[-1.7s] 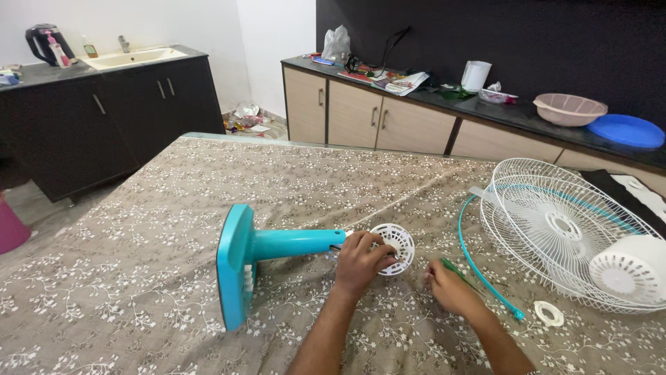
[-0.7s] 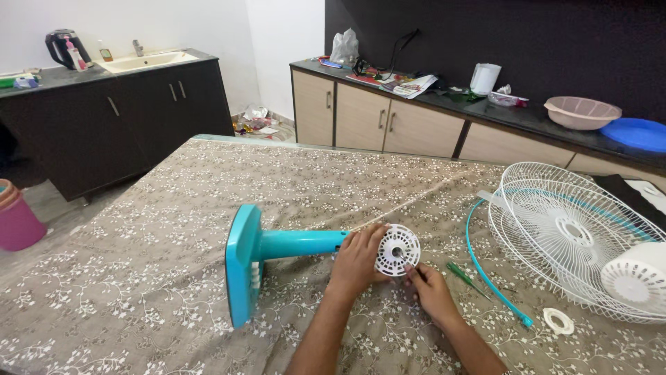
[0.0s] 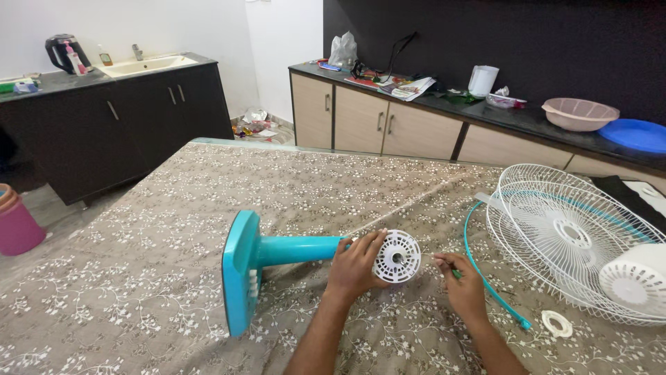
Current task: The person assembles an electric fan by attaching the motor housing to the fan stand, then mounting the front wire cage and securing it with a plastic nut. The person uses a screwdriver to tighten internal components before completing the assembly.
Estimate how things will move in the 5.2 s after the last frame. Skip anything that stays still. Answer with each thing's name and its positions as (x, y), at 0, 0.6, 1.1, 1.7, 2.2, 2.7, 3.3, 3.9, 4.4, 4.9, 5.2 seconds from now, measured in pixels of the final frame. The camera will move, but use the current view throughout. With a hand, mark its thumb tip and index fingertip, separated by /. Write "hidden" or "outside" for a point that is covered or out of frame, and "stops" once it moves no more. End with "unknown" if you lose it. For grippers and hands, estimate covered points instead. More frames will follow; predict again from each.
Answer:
green-handled screwdriver: (458, 274) (458, 274) (458, 274) (458, 274) (458, 274) (458, 274) (458, 274) (462, 267) (465, 263) (417, 291) (417, 286)
right hand: (440, 263)/(437, 255) (406, 278)/(406, 270) (399, 281)/(402, 276) (399, 281)/(401, 277) (398, 280)/(402, 277) (399, 281)/(401, 274) (397, 278)/(400, 270) (450, 269)/(455, 259) (458, 267)/(462, 257) (409, 293)/(412, 283) (408, 291)/(417, 280)

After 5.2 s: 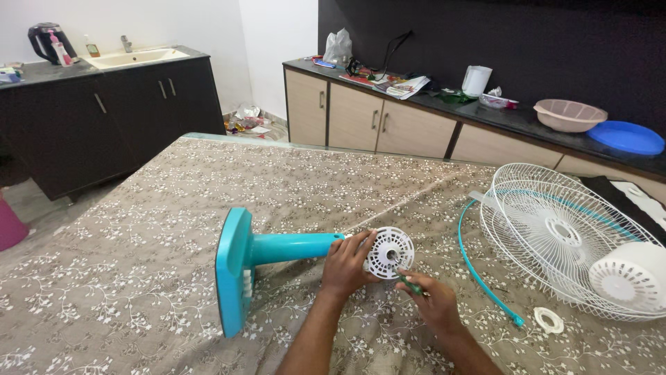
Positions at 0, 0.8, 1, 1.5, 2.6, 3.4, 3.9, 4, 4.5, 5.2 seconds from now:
green-handled screwdriver: (410, 283) (411, 277) (412, 279) (411, 279) (401, 272) (398, 273) (400, 273) (399, 270) stops
right hand: (400, 289)/(410, 277) (404, 282)/(415, 269) (402, 283)/(412, 270) (402, 283)/(413, 271) (399, 285)/(405, 270) (396, 291)/(396, 282) (402, 286)/(403, 272) (403, 285)/(402, 272) (396, 290)/(396, 279) (394, 288)/(395, 274)

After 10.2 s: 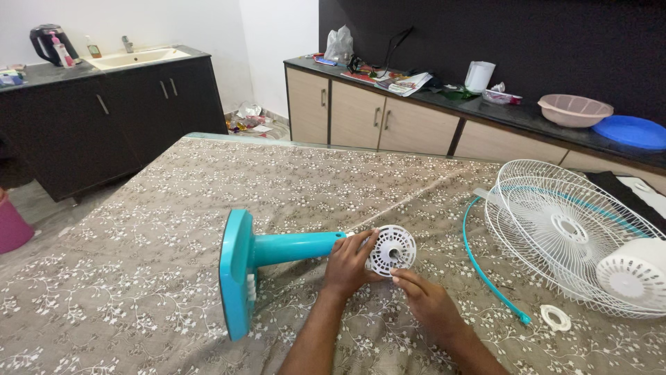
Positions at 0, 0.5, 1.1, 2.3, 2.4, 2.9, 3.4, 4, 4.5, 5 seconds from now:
teal fan stand with motor: (291, 247) (291, 246) (294, 245) (297, 244) (297, 238) stops
green-handled screwdriver: (399, 267) (400, 268) (454, 263) (453, 284) stops
white plastic motor housing: (634, 272) (634, 272) (634, 272) (634, 272) (634, 272) (634, 272) (634, 272) (633, 259) (606, 201) (441, 232)
left hand: (386, 279)/(376, 231) (382, 277)/(375, 229) (379, 285)/(381, 240) (318, 236)/(327, 244) (316, 234)/(322, 241) (322, 233)/(316, 235) (322, 234)/(317, 237) (327, 238)/(319, 239) (326, 238)/(320, 240) (340, 239)/(311, 227)
right hand: (406, 295)/(397, 276) (405, 287)/(405, 277) (445, 266)/(447, 250) (406, 273)/(410, 256) (407, 275)/(410, 259) (396, 306)/(400, 293) (471, 248)/(474, 247) (579, 274)/(612, 245) (619, 210)/(615, 207) (492, 219)/(454, 213)

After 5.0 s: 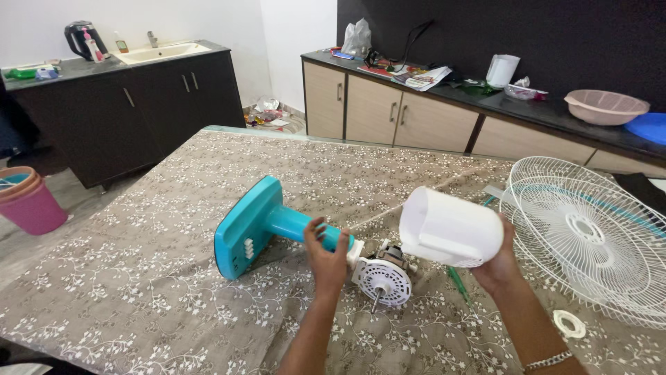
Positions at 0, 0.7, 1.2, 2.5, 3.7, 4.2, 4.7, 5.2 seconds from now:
teal fan stand with motor: (302, 228) (302, 228) (302, 228) (299, 230) (296, 227) (298, 227) (297, 231) (298, 242)
white plastic motor housing: (452, 228) (411, 225) (444, 216) (448, 235) (397, 252) (399, 254) (394, 261) (400, 256)
left hand: (348, 232)/(320, 220) (381, 219)/(366, 205) (352, 214)/(360, 216) (334, 232)/(344, 231) (325, 235)/(333, 229) (335, 240)/(341, 232) (330, 235)/(340, 232) (322, 226)/(334, 233)
right hand: (507, 217)/(468, 210) (441, 251)/(458, 203) (482, 222)/(471, 195) (480, 227)/(487, 222) (421, 229)/(419, 221) (420, 229)/(420, 220) (415, 239)/(412, 228) (403, 296)/(410, 230)

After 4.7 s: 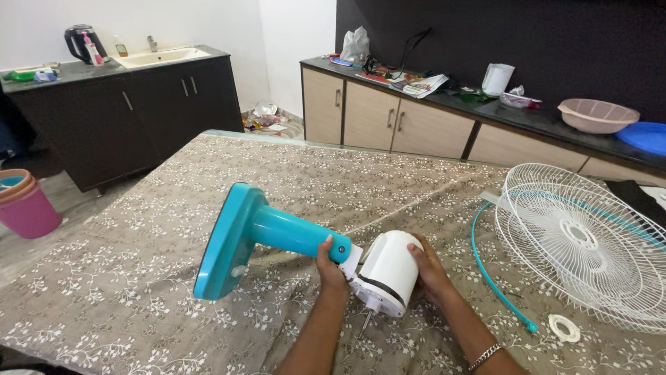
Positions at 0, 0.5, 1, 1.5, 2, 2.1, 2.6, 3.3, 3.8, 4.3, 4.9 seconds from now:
teal fan stand with motor: (295, 235) (296, 247) (299, 249) (299, 262) (299, 261) (299, 261) (296, 263) (298, 263) (299, 261) (295, 261) (292, 260)
white plastic motor housing: (390, 266) (396, 260) (400, 273) (398, 273) (400, 274) (401, 276) (401, 279) (405, 271) (406, 276) (397, 274) (397, 273)
left hand: (328, 240)/(337, 237) (320, 231)/(331, 238) (341, 242)/(343, 247) (355, 271)/(340, 280) (383, 278)/(368, 227) (379, 276)/(368, 231) (380, 280)/(373, 231) (399, 288)/(393, 216) (399, 285)/(393, 215) (371, 286)/(383, 219) (373, 274)/(369, 214)
right hand: (411, 244)/(408, 233) (399, 300)/(406, 235) (399, 287)/(416, 234) (399, 280)/(411, 220) (403, 286)/(408, 221) (402, 288)/(410, 222) (403, 287)/(412, 225) (400, 289)/(411, 227) (396, 281)/(409, 228) (399, 281)/(414, 233) (403, 272)/(423, 231)

